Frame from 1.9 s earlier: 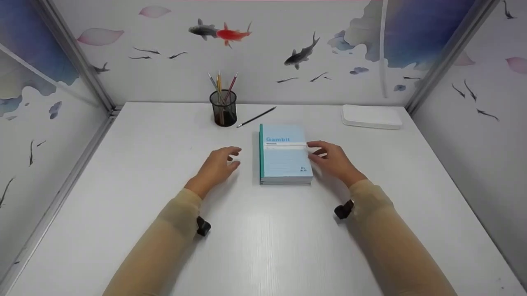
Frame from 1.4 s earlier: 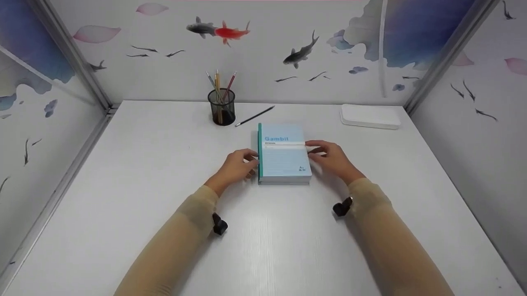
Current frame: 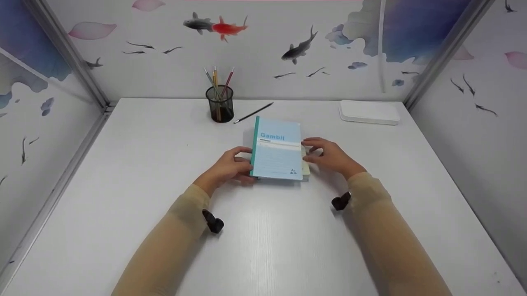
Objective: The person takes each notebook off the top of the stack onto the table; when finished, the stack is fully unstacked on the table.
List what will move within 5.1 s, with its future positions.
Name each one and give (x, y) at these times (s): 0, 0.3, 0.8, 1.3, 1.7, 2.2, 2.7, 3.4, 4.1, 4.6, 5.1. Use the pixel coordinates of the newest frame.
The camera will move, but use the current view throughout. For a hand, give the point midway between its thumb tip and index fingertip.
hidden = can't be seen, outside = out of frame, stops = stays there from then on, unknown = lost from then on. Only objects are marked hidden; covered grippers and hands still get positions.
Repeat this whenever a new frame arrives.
light blue notebook: (277, 148) (270, 148) (245, 144) (219, 149) (219, 156) stops
beige notebook with dark spine: (306, 161) (306, 161) (306, 161) (306, 161) (306, 161) (306, 161) (306, 161) (306, 161) (279, 145) (276, 147) (270, 146)
left hand: (257, 160) (250, 161) (224, 158) (199, 165) (200, 169) (198, 176) (216, 166) (262, 159) (261, 159) (258, 162) (251, 160)

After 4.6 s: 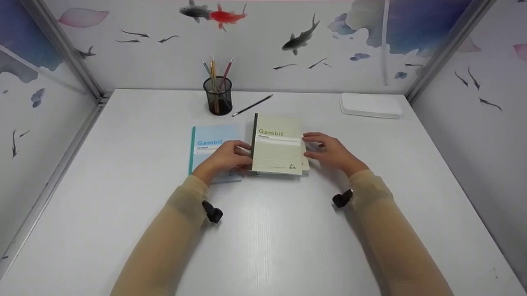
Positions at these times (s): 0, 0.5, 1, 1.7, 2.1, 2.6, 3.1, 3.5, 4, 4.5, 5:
beige notebook with dark spine: (277, 143) (271, 142) (243, 141) (180, 136) (158, 142) (158, 149) stops
left hand: (257, 156) (250, 154) (221, 152) (159, 152) (135, 157) (137, 164) (134, 167) (135, 167) (184, 153) (241, 155) (260, 154)

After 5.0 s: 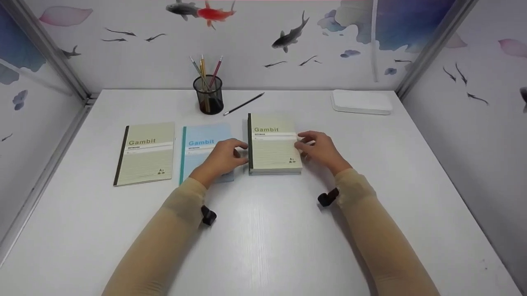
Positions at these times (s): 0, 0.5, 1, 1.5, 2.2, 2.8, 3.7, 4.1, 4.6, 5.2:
beige notebook with dark spine: (274, 141) (276, 142) (280, 143) (288, 142) (312, 139) (330, 139) (326, 146) stops
beige notebook with dark spine: hidden hidden (262, 141) (262, 141) (262, 141) (262, 141) (262, 141) (262, 141) (262, 141) (277, 143)
right hand: (300, 141) (301, 143) (306, 145) (315, 143) (338, 141) (356, 139) (346, 147) (319, 147) (299, 141) (298, 143)

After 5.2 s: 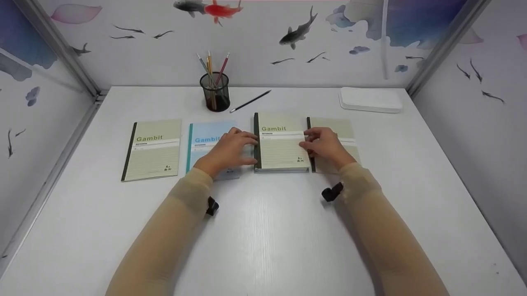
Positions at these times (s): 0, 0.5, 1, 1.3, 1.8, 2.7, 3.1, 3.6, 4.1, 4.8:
beige notebook with dark spine: (281, 141) (289, 145) (307, 146) (323, 144) (362, 134) (388, 148) stops
right hand: (305, 141) (316, 142) (335, 142) (351, 142) (388, 137) (411, 147) (410, 151) (374, 143) (324, 141) (303, 136)

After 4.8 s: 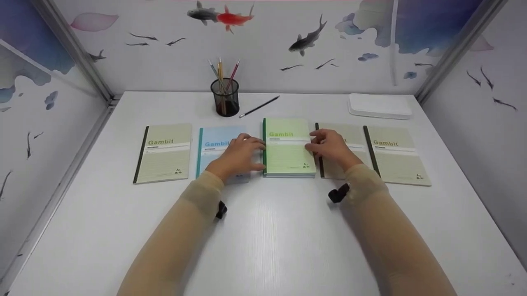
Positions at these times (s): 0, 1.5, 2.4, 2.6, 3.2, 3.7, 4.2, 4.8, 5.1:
light green notebook: (289, 146) (297, 150) (304, 182) (303, 196) (301, 218) stops
right hand: (311, 142) (323, 146) (330, 178) (329, 189) (329, 212) (327, 214) (323, 198) (317, 158) (314, 148)

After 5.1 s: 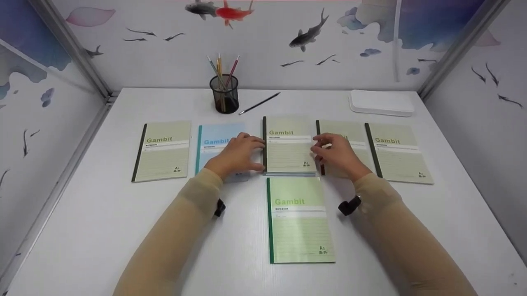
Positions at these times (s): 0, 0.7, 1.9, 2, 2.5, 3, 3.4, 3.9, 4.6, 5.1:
beige notebook with dark spine: (288, 144) (290, 144) (297, 142) (300, 141) (313, 147) (328, 162) (343, 177) (357, 201) (358, 214) (357, 216)
right hand: (315, 146) (312, 144) (324, 139) (326, 139) (341, 144) (360, 160) (374, 176) (389, 198) (391, 213) (390, 218)

